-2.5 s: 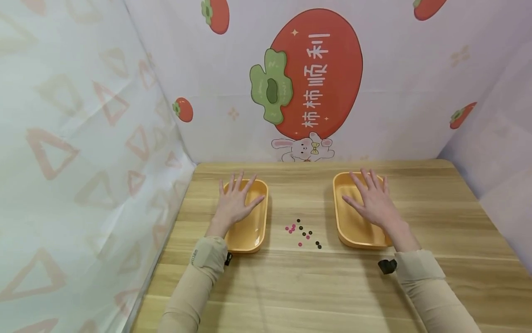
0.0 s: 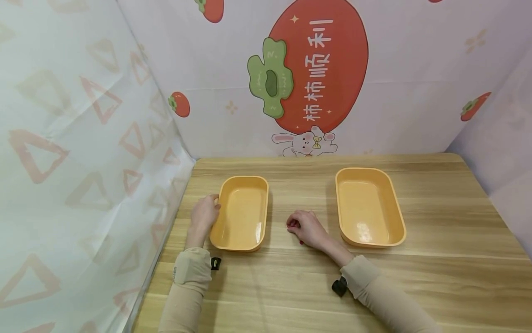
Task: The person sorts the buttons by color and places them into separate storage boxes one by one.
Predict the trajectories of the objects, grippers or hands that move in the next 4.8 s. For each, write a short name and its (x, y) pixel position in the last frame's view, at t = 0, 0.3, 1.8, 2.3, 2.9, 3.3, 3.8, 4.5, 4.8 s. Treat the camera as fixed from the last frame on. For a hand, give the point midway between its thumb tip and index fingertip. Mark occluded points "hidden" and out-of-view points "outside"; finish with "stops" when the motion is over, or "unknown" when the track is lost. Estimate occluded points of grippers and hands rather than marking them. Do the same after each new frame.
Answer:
small pink button: (288, 225) hidden (268, 206) (244, 204) (253, 219) stops
right hand: (288, 230) (289, 230) (266, 210) (243, 207) (250, 204) (277, 201) (294, 219) (296, 230) (298, 231)

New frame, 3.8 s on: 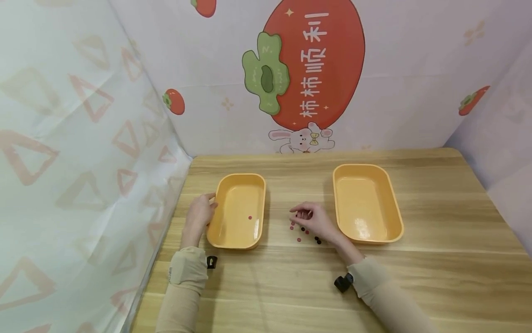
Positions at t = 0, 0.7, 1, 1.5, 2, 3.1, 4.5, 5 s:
small pink button: (293, 223) (294, 225) (294, 225) (293, 219) (292, 217) (252, 203) (246, 219) (246, 219)
right hand: (291, 217) (294, 228) (295, 229) (294, 223) (292, 219) (250, 205) (268, 201) (289, 206)

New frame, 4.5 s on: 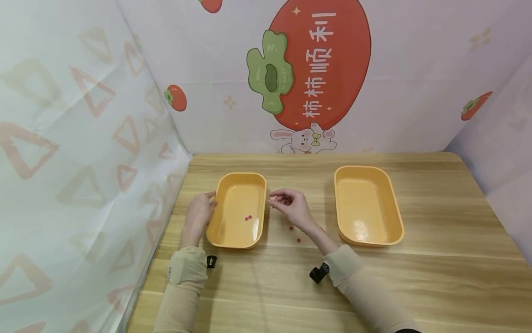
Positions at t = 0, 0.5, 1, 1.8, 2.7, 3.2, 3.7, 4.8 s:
small pink button: (291, 228) (291, 228) (291, 228) (291, 227) (293, 219) (292, 215) (280, 209) (247, 209)
right hand: (269, 201) (291, 206) (290, 222) (292, 231) (292, 223) (290, 219) (278, 212) (244, 211)

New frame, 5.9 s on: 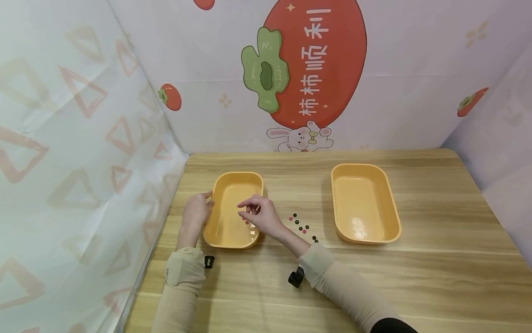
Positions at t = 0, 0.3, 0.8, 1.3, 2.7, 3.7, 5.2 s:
small pink button: (290, 218) (290, 218) (290, 218) (290, 218) (290, 219) (272, 204) (239, 212)
right hand: (239, 212) (250, 211) (283, 209) (298, 219) (290, 220) (271, 205) (266, 198)

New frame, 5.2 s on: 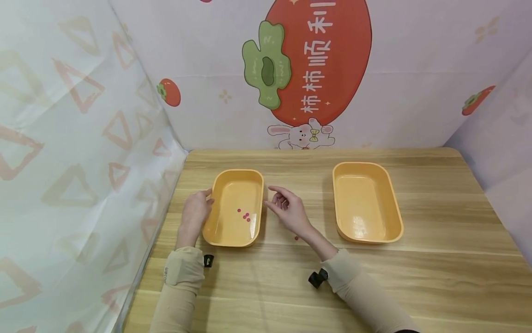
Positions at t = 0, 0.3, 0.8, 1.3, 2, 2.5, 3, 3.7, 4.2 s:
right hand: (267, 197) (284, 205) (298, 221) (300, 229) (296, 237) (297, 240) (299, 245) (301, 247) (302, 234)

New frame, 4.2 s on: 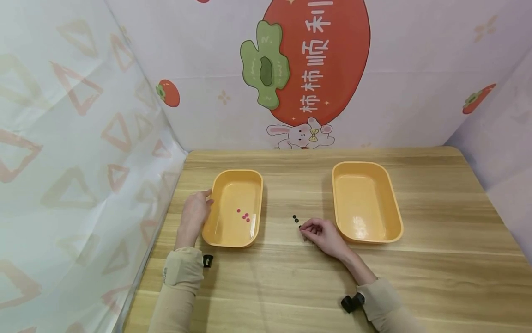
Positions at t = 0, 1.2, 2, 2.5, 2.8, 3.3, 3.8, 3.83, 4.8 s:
small pink button: (302, 229) (284, 210) (235, 200) (242, 219) stops
right hand: (301, 234) (281, 214) (232, 204) (231, 200) (253, 192) (294, 198) (314, 217) (313, 219) (304, 234)

